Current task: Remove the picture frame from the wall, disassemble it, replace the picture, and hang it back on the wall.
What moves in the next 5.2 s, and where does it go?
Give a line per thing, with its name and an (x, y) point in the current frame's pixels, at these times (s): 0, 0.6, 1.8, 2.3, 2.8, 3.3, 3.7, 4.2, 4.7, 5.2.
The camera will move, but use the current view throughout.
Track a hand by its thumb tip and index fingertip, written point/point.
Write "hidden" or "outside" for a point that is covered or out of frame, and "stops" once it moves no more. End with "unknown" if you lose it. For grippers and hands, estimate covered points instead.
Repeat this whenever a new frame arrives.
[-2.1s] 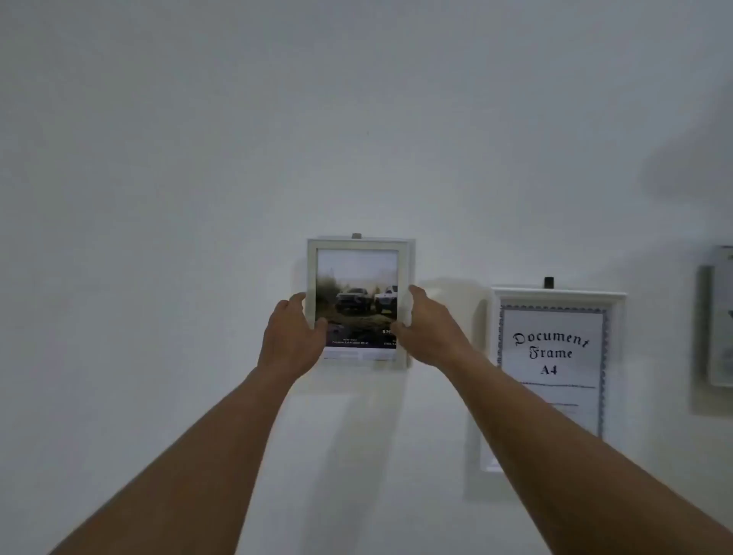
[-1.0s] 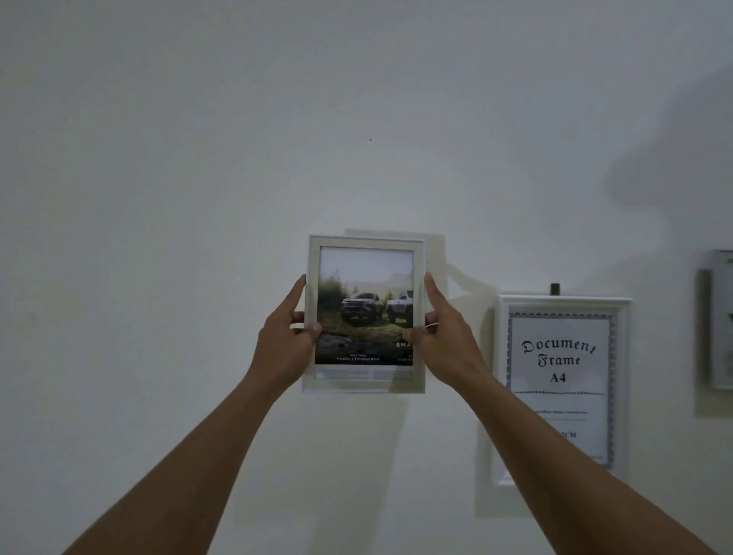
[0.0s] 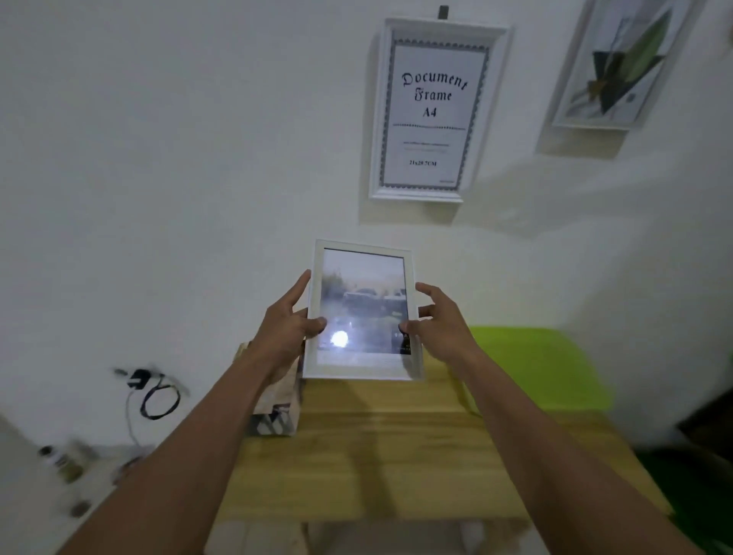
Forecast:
small silver picture frame: (363, 311) (357, 399) (389, 435) stops
truck picture: (363, 309) (357, 398) hidden hidden hidden hidden hidden hidden hidden hidden
left hand: (321, 325)/(311, 272) (333, 404)/(328, 364) (359, 438)/(352, 413) (366, 445)/(359, 427) (364, 442)/(348, 413) (370, 480)/(350, 423) (368, 479)/(349, 424) (369, 479)/(350, 424) (362, 489)/(351, 424) (362, 490)/(350, 424)
right hand: (403, 324)/(415, 285) (353, 387)/(360, 379) (419, 424)/(423, 401) (409, 436)/(424, 412) (406, 441)/(417, 419) (419, 435)/(421, 437) (420, 434)/(421, 437) (423, 431)/(421, 433) (392, 474)/(404, 442) (393, 485)/(387, 480)

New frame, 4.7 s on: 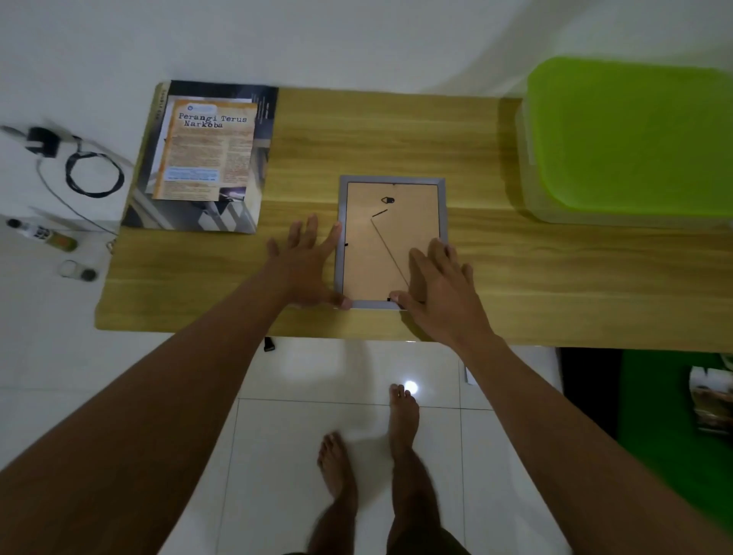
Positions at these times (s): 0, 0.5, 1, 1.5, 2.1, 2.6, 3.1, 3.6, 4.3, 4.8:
left hand: (350, 306)/(338, 221) (350, 306)/(337, 221) (350, 306)/(337, 221) (351, 305)/(338, 221) (340, 290)/(337, 208) (341, 294)/(339, 211) (342, 293)/(341, 210) (341, 293)/(340, 210) (341, 293)/(334, 207) (340, 292)/(336, 201)
right hand: (394, 291)/(415, 250) (393, 303)/(386, 296) (391, 307)/(385, 296) (392, 307)/(385, 297) (378, 256)/(376, 240) (356, 251)/(345, 241) (366, 256)/(342, 242) (368, 257)/(340, 241) (354, 236)/(348, 230) (348, 238)/(350, 232)

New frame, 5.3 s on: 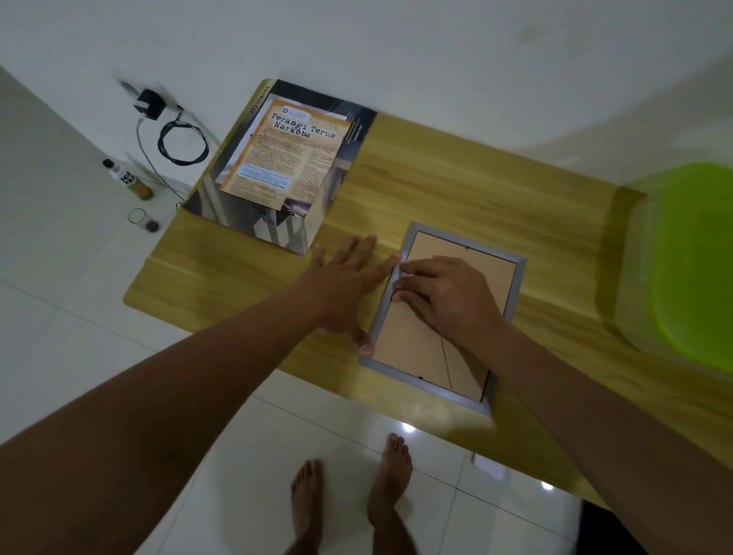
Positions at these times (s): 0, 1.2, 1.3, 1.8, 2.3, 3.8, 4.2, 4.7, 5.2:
brown backing board: (446, 314) (446, 314) (446, 314) (446, 314) (446, 314) (445, 315) (443, 315) (448, 310) (500, 263)
right hand: (398, 290)/(400, 284) (475, 251)/(473, 247) (475, 248)/(473, 247) (479, 247)/(475, 252) (470, 270)/(481, 254) (444, 317)/(472, 307) (439, 318)/(466, 312) (446, 307)/(472, 301) (501, 263)/(530, 260)

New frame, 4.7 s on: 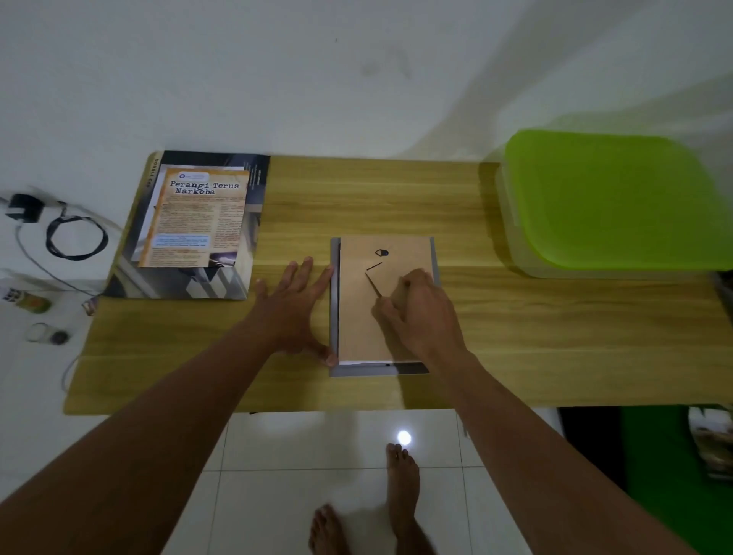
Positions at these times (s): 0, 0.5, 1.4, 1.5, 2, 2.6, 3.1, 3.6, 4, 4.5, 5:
small silver picture frame: (386, 306) (384, 307) (371, 304) (372, 304) (371, 302) stops
brown backing board: (387, 298) (409, 245) (447, 230) (449, 229) (458, 228) (463, 226) stops
truck picture: hidden (382, 296) (382, 296) (382, 296) (382, 296) (372, 296) (373, 296) (367, 285) (378, 266) (426, 277) (507, 350)
left hand: (335, 362)/(329, 262) (329, 359)/(329, 263) (323, 358)/(316, 257) (323, 357)/(316, 256) (323, 359)/(319, 259) (318, 354)/(319, 262) (318, 357)/(317, 261) (337, 286)/(333, 264) (357, 250)/(363, 260) (395, 290)/(371, 250) (489, 356)/(493, 312)
right hand: (385, 296)/(404, 284) (412, 245)/(433, 235) (417, 240)/(438, 223) (421, 237)/(441, 216) (436, 239)/(456, 218) (361, 343)/(384, 265) (367, 344)/(391, 261) (370, 330)/(393, 253) (374, 255)/(368, 248) (474, 279)/(486, 216) (560, 364)/(557, 320)

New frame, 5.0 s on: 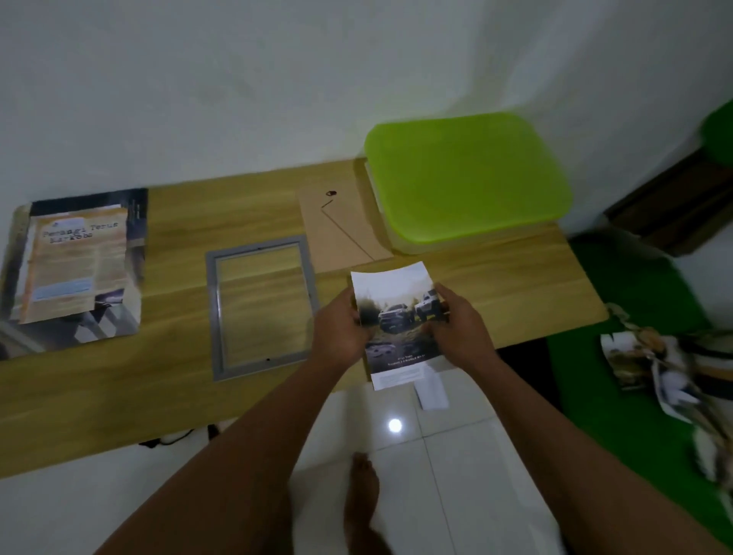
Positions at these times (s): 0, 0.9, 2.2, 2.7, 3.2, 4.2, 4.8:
truck picture: (400, 324) (408, 318) (423, 315) stops
orange printed flyer: (74, 262) (74, 262) (67, 261) (40, 255) (60, 252) (253, 294) (269, 306)
left hand: (369, 334)/(368, 294) (354, 307)/(342, 281) (52, 290)/(29, 270) (18, 271)/outside (5, 262)/(11, 248) (216, 299)/(194, 284) (232, 317)/(221, 288)
right hand: (432, 327)/(426, 289) (408, 308)/(406, 273) (88, 284)/(108, 258) (56, 266)/(54, 230) (90, 266)/(99, 219) (274, 286)/(262, 269) (296, 308)/(302, 269)

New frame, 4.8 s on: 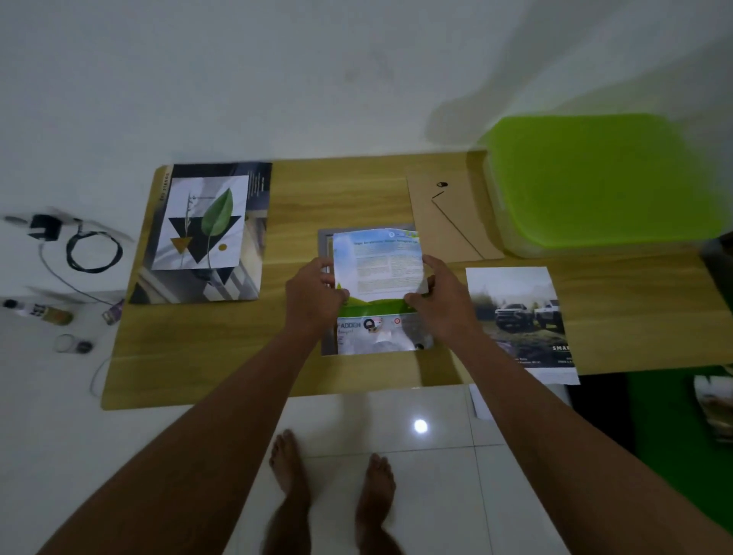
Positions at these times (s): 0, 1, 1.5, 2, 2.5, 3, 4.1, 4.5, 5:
small silver picture frame: (371, 291) (371, 291) (371, 291) (372, 283) (372, 284) (370, 285) (366, 282) (363, 284) (360, 281)
brown backing board: (452, 215) (452, 215) (452, 215) (452, 215) (449, 216) (450, 216) (391, 251) (373, 290) (365, 279)
orange printed flyer: (380, 291) (371, 295) (371, 285) (372, 283) (348, 284) stops
left hand: (346, 296)/(337, 266) (352, 307)/(333, 264) (355, 308)/(337, 264) (356, 319)/(330, 262) (355, 320)/(321, 259) (326, 296)/(319, 264) (320, 301)/(314, 257) stops
right hand: (408, 296)/(417, 258) (381, 304)/(394, 276) (387, 303)/(391, 272) (382, 309)/(393, 267) (434, 227)/(453, 204) (449, 217)/(463, 209) (384, 247)/(413, 232) (358, 285)/(384, 276) (358, 270)/(380, 266)

